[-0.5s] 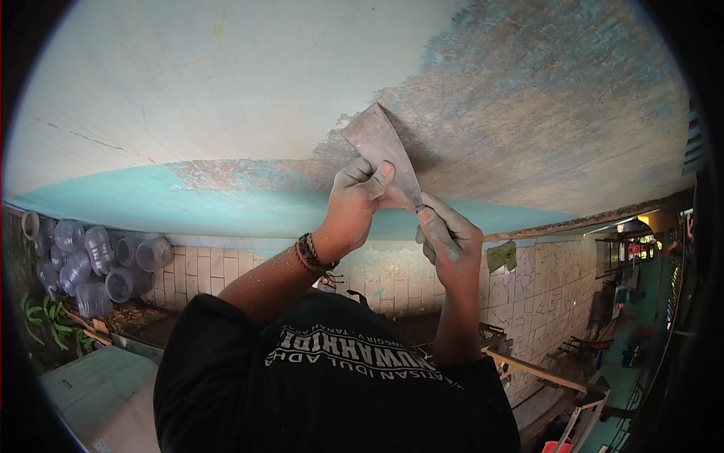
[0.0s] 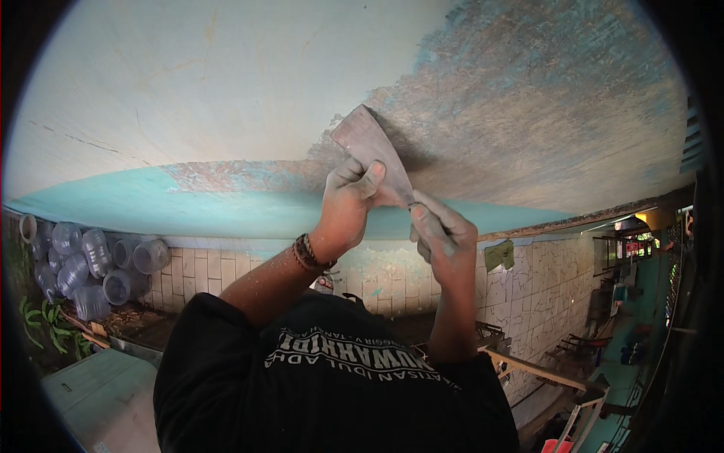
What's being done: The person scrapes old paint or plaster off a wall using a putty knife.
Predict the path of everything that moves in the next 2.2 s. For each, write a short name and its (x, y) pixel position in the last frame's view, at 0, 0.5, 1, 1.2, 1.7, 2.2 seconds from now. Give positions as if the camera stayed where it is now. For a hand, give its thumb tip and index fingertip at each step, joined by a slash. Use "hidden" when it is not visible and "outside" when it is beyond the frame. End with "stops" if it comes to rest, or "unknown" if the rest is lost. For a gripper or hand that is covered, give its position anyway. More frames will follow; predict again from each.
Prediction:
metal putty knife: (379, 162) (378, 164) (370, 173) (361, 172) (358, 172) (358, 166)
left hand: (378, 165)/(391, 171) (373, 161)/(383, 165) (363, 172)/(371, 172) (356, 173)/(361, 172) (351, 169)/(362, 192) (354, 161)/(362, 181)
right hand: (420, 210)/(418, 194) (408, 219)/(405, 200) (378, 223)/(370, 210) (366, 225)/(355, 213) (352, 218)/(342, 201) (355, 211)/(337, 208)

